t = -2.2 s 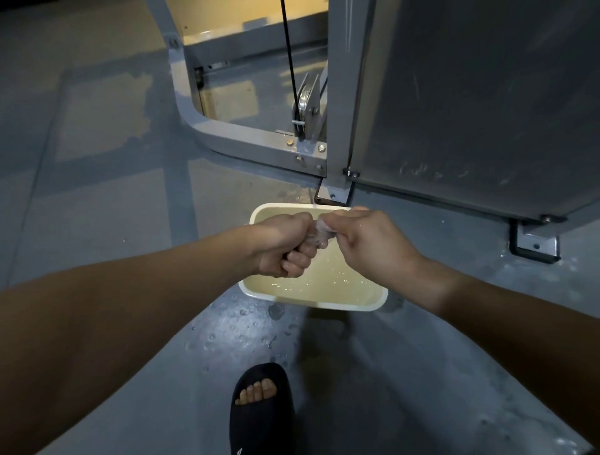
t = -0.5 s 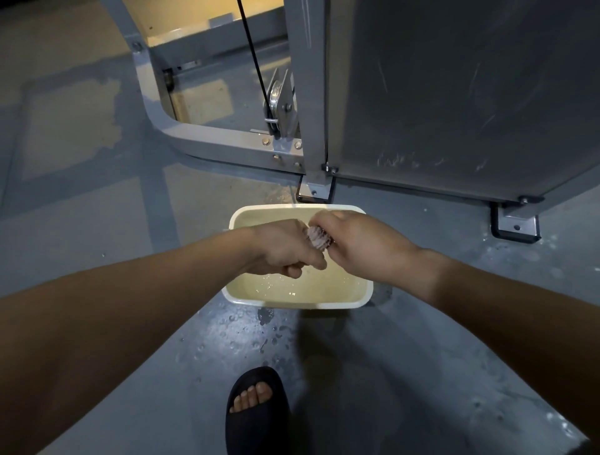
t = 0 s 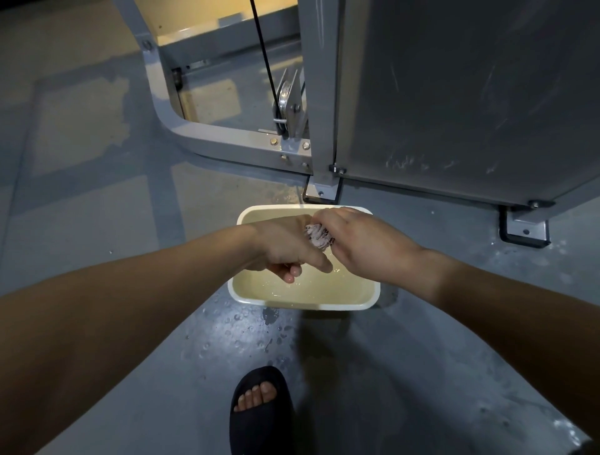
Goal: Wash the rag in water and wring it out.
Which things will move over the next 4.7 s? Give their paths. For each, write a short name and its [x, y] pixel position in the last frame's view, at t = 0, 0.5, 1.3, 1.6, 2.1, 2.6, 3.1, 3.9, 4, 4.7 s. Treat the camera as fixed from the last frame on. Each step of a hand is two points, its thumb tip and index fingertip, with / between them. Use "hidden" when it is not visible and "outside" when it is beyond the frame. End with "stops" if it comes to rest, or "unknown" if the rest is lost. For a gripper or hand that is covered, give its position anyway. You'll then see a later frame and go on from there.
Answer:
small pale pink rag: [319, 235] [326, 245] [307, 235] [316, 242] [331, 253] [326, 250] [321, 247] [309, 243] [314, 238] [420, 216]
left hand: [330, 271]/[323, 248] [319, 269]/[310, 269] [304, 266]/[293, 257] [331, 285]/[301, 261] [312, 253]/[308, 263] [304, 236]/[302, 245] [339, 290]/[304, 262] [316, 275]/[295, 270] [318, 259]/[304, 257] [421, 183]/[418, 203]
right hand: [334, 239]/[317, 222] [333, 246]/[330, 247] [321, 252]/[309, 231] [311, 252]/[307, 235] [332, 243]/[338, 248] [329, 236]/[328, 239] [323, 240]/[331, 245] [345, 257]/[329, 243] [330, 237]/[325, 236] [437, 216]/[422, 219]

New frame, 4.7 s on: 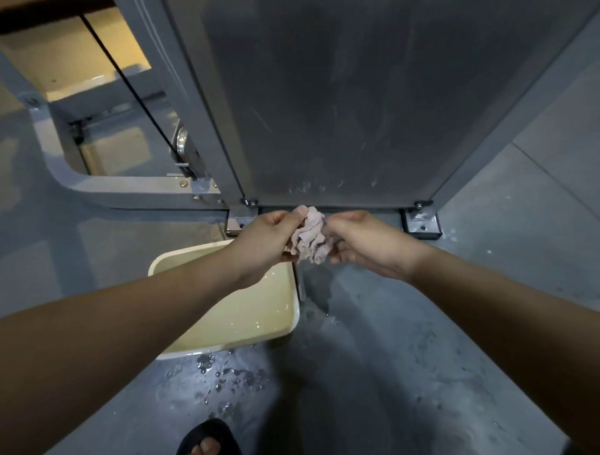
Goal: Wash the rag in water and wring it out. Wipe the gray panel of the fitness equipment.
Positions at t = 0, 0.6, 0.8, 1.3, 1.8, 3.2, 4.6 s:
small pale pink rag: [311, 236] [326, 234] [309, 237] [322, 240] [306, 232] [294, 199] [323, 188]
left hand: [304, 207]/[311, 224] [321, 224]/[324, 226] [299, 209]/[308, 219] [287, 230]/[289, 210] [296, 219]/[303, 216] [266, 164]/[268, 190] [265, 166]/[265, 191]
right hand: [324, 234]/[311, 239] [340, 220]/[330, 219] [347, 204]/[351, 212] [317, 214]/[323, 219] [308, 213]/[311, 210] [301, 194]/[305, 195] [337, 183]/[336, 193]

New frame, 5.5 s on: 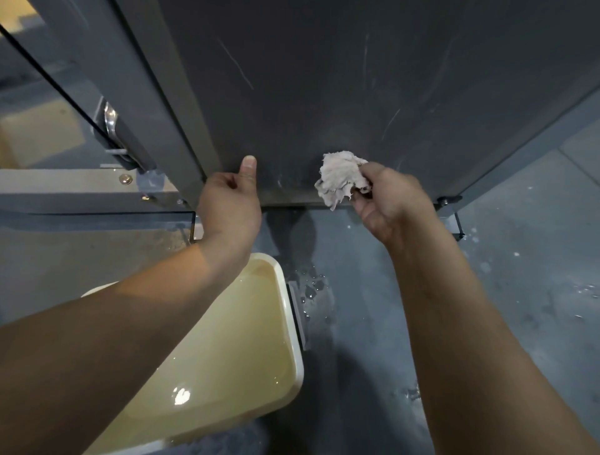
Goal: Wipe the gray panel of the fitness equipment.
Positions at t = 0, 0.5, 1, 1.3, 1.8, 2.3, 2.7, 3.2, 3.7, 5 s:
small pale pink rag: [340, 178] [383, 193] [371, 184] [366, 190] [346, 204] [269, 200] [267, 195] [269, 186] [273, 195] [311, 201]
left hand: [244, 153]/[245, 186] [242, 154]/[242, 186] [242, 154]/[240, 184] [242, 153]/[240, 182] [243, 155]/[242, 188] [241, 156]/[240, 193] [241, 154]/[241, 188] [241, 154]/[242, 185] [246, 166]/[243, 187] [267, 154]/[279, 156]
right hand: [351, 175]/[351, 168] [418, 178]/[408, 190] [402, 177]/[396, 185] [397, 181]/[389, 188] [362, 198]/[363, 197] [282, 196]/[275, 196] [274, 195]/[268, 196] [287, 183]/[280, 184] [287, 188]/[285, 192] [317, 182]/[314, 195]

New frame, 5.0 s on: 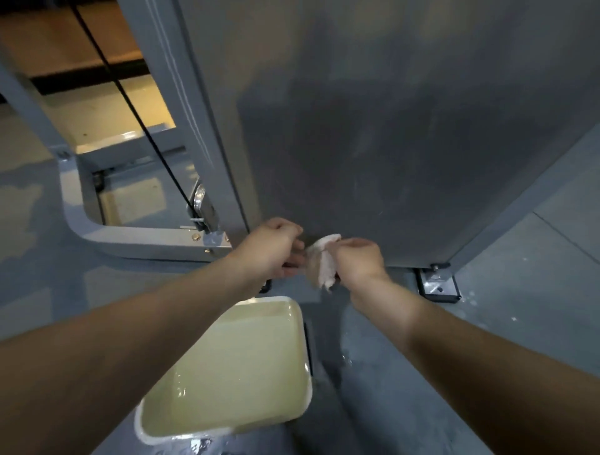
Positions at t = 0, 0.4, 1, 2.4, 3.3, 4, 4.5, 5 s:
small pale pink rag: [323, 260] [345, 251] [360, 230] [359, 232] [400, 216] [399, 189] [366, 209] [356, 219]
left hand: [297, 230]/[303, 231] [340, 253]/[339, 245] [320, 217]/[293, 227] [320, 192]/[283, 219] [323, 233]/[314, 170] [315, 241]/[312, 172] [308, 245]/[311, 175] [310, 245]/[311, 178]
right hand: [328, 247]/[325, 256] [351, 249]/[347, 238] [372, 227]/[378, 218] [380, 211]/[378, 228] [408, 218]/[402, 220] [401, 204]/[385, 194] [376, 225]/[356, 214] [372, 232]/[358, 227]

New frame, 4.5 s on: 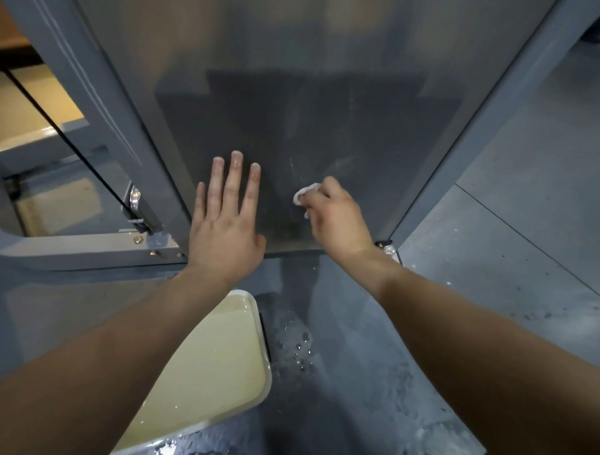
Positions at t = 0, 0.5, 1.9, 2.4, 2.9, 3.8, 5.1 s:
small pale pink rag: [307, 196] [299, 207] [315, 244] [370, 213] [359, 180] [320, 154] [324, 151]
left hand: [254, 236]/[247, 166] [254, 236]/[248, 169] [291, 221]/[294, 228] [279, 204]/[279, 202] [239, 230]/[242, 168] [232, 221]/[227, 160] [227, 228]/[226, 166]
right hand: [317, 211]/[298, 202] [315, 218]/[301, 214] [335, 226]/[332, 220] [384, 198]/[384, 204] [352, 181]/[370, 176] [318, 165]/[322, 152] [321, 169]/[323, 157]

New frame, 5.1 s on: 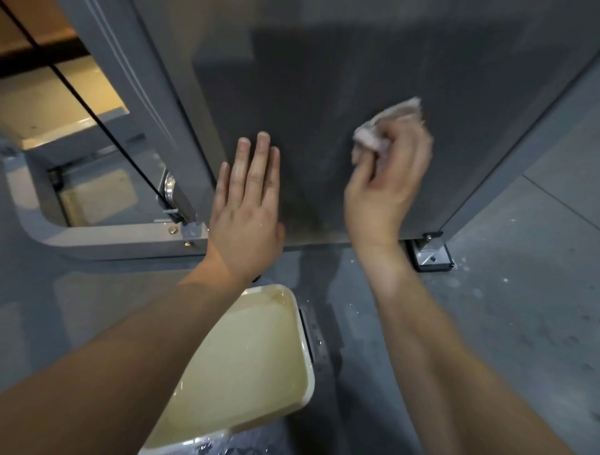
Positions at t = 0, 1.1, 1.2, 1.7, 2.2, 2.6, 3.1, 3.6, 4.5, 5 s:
small pale pink rag: [382, 127] [362, 42] [367, 30] [364, 122] [388, 130] [396, 145] [419, 67] [458, 27] [500, 40] [541, 91]
left hand: [267, 218]/[267, 148] [275, 184]/[277, 86] [274, 183]/[276, 85] [283, 184]/[276, 88] [290, 185]/[277, 89] [287, 183]/[275, 89] [286, 185]/[275, 90] [286, 182]/[275, 90] [292, 178]/[276, 89] [295, 179]/[277, 90]
right hand: [378, 149]/[380, 134] [370, 77]/[350, 56] [374, 79]/[353, 53] [362, 144]/[349, 127] [395, 144]/[390, 138] [404, 156]/[389, 145] [429, 85]/[418, 65] [466, 62]/[461, 20] [505, 64]/[495, 51] [538, 109]/[540, 100]

